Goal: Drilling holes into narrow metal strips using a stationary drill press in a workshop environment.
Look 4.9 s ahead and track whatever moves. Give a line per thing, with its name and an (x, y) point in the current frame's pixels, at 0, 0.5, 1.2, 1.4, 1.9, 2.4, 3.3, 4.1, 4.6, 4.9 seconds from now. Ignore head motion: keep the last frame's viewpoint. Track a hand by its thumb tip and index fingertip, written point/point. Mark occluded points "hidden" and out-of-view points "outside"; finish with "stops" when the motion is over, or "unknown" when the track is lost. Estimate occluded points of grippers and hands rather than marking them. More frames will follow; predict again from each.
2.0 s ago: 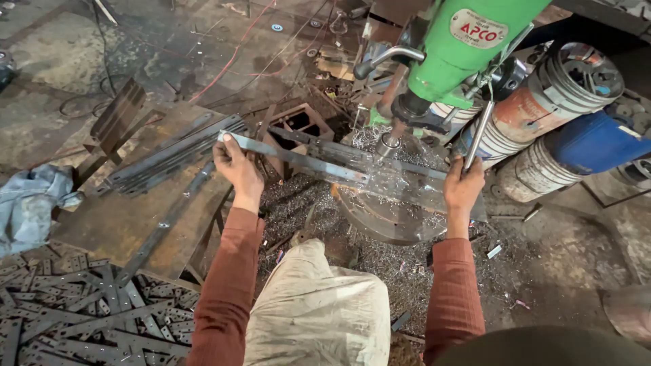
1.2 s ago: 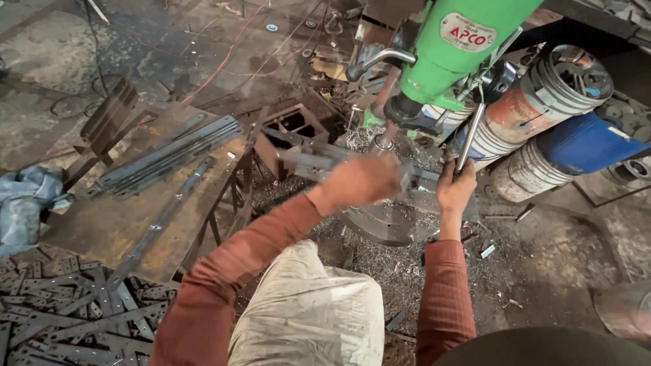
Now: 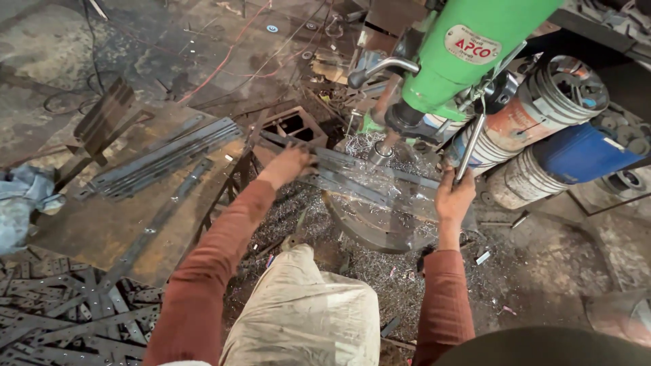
flat steel strip with holes: (334, 179) (332, 174) (315, 176) (303, 178) (310, 173) (320, 170) (324, 166) (322, 159) stops
left hand: (315, 172)/(320, 160) (327, 173)/(324, 159) (288, 180)/(288, 161) (271, 186)/(268, 173) (275, 180)/(276, 171) (290, 170)/(293, 159) (290, 159)/(283, 149) (324, 169)/(322, 156) stops

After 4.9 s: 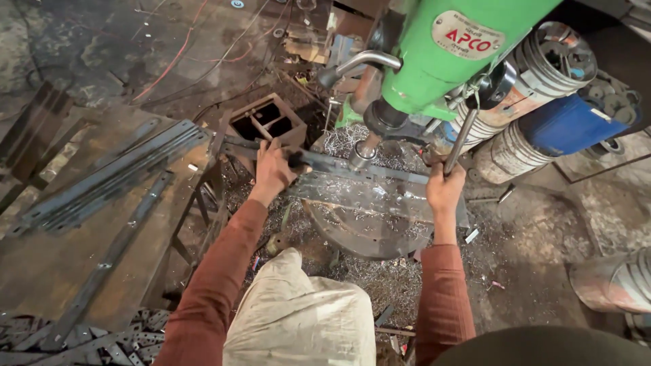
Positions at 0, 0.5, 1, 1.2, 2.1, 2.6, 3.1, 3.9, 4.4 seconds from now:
flat steel strip with holes: (301, 160) (296, 172) (294, 177) (296, 178) (297, 178) (296, 180) (297, 178) (297, 178) (307, 180)
steel drill press feed lever: (461, 140) (463, 148) (460, 151) (463, 149) (454, 154) (453, 154) (453, 152) (453, 152) (459, 155)
left hand: (307, 169)/(297, 152) (305, 179)/(300, 164) (303, 183)/(285, 173) (297, 184)/(290, 169) (308, 187)/(295, 169) (309, 189)/(300, 171) (309, 188)/(298, 170) (309, 187)/(300, 171) (303, 190)/(291, 172)
right hand: (440, 164)/(434, 160) (444, 159)/(440, 157) (443, 159)/(441, 156) (445, 156)/(444, 152) (440, 145)/(448, 137) (422, 144)/(448, 139) (427, 139)/(446, 137) (439, 137)/(442, 137) (447, 133)/(441, 136)

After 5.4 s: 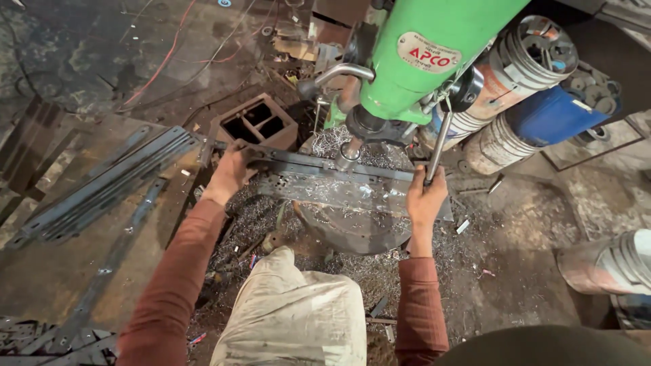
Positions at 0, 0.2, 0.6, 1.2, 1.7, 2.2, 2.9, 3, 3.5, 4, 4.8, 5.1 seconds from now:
left hand: (254, 165)/(260, 152) (250, 165)/(256, 154) (254, 169)/(259, 159) (231, 160)/(235, 152) (249, 166)/(248, 154) (251, 169)/(250, 159) (249, 164)/(250, 147) (254, 167)/(256, 150) (305, 176)/(294, 153) (303, 175)/(296, 154) (304, 178)/(296, 167) (307, 180)/(299, 167)
right hand: (423, 166)/(423, 170) (422, 165)/(423, 170) (422, 165)/(423, 171) (420, 166)/(422, 172) (420, 166)/(422, 171) (421, 166)/(421, 170) (419, 164)/(422, 171) (418, 165)/(420, 170) (419, 166)/(421, 171) (411, 161)/(404, 161) (414, 153)/(410, 152) (417, 149)/(416, 144)

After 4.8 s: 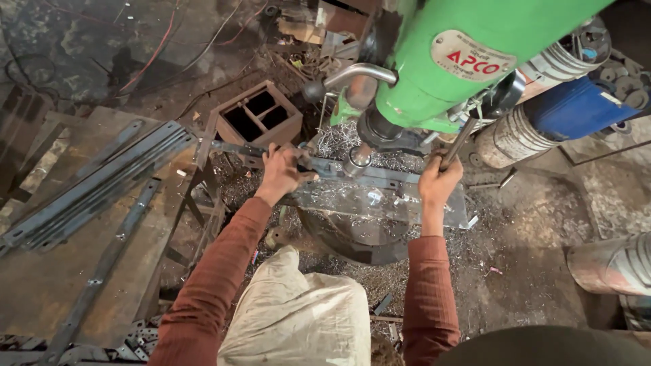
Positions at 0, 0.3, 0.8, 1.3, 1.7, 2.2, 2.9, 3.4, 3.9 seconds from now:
left hand: (314, 179)/(306, 168) (317, 181)/(308, 166) (318, 184)/(309, 174) (274, 169)/(275, 156) (271, 173)/(265, 156) (282, 176)/(271, 157) (298, 172)/(293, 165) (300, 175)/(293, 162) (301, 180)/(291, 167)
right hand: (438, 156)/(433, 154) (441, 152)/(440, 147) (441, 149)/(443, 141) (443, 143)/(447, 137) (442, 141)/(451, 130) (440, 137)/(451, 127) (425, 123)/(440, 119) (429, 122)/(440, 118) (450, 122)/(456, 116)

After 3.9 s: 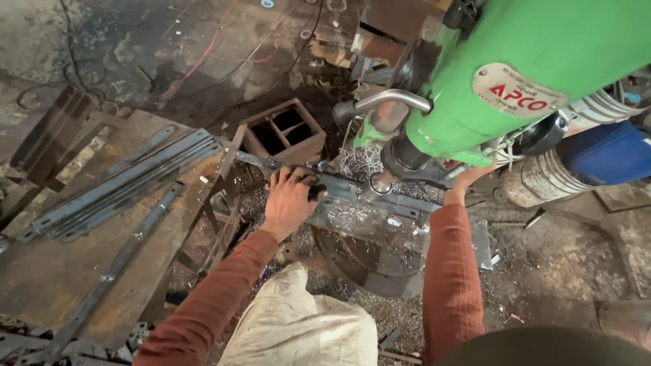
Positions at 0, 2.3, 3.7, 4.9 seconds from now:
flat steel strip with holes: (309, 177) (318, 205) (341, 255) (77, 352)
steel drill press feed lever: (482, 165) (522, 233) (541, 198) (542, 210)
left hand: (323, 193)/(313, 179) (236, 354)/(229, 351) (272, 273)/(259, 262) outside

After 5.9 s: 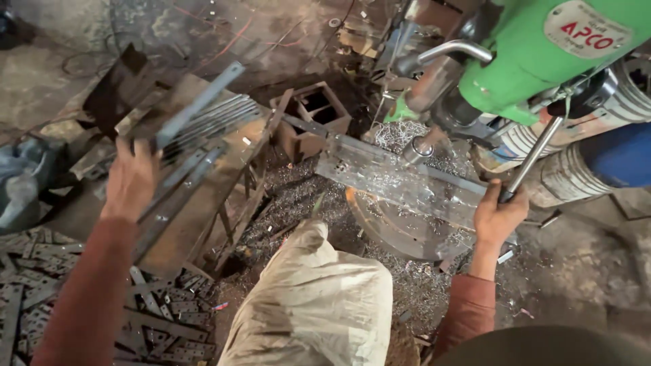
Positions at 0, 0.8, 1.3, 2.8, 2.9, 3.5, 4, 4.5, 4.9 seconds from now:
flat steel strip with holes: (188, 112) (353, 162) (363, 163) (346, 153) stops
steel drill press feed lever: (533, 157) (524, 156) (526, 155) (530, 160) (529, 159) (522, 154) stops
left hand: (157, 154)/(148, 146) (320, 162)/(322, 156) (338, 160)/(343, 150) (362, 161)/(361, 148) (361, 161)/(358, 150) (355, 161)/(349, 156) (355, 164)/(350, 154) (357, 168)/(352, 158) (357, 170)/(351, 158)
right hand: (497, 179)/(501, 189) (501, 179)/(503, 188) (500, 179)/(500, 187) (504, 178)/(498, 172) (504, 174)/(499, 169) (500, 158)/(496, 157) (497, 155)/(500, 150) (496, 148)/(501, 143) (497, 144)/(508, 136)

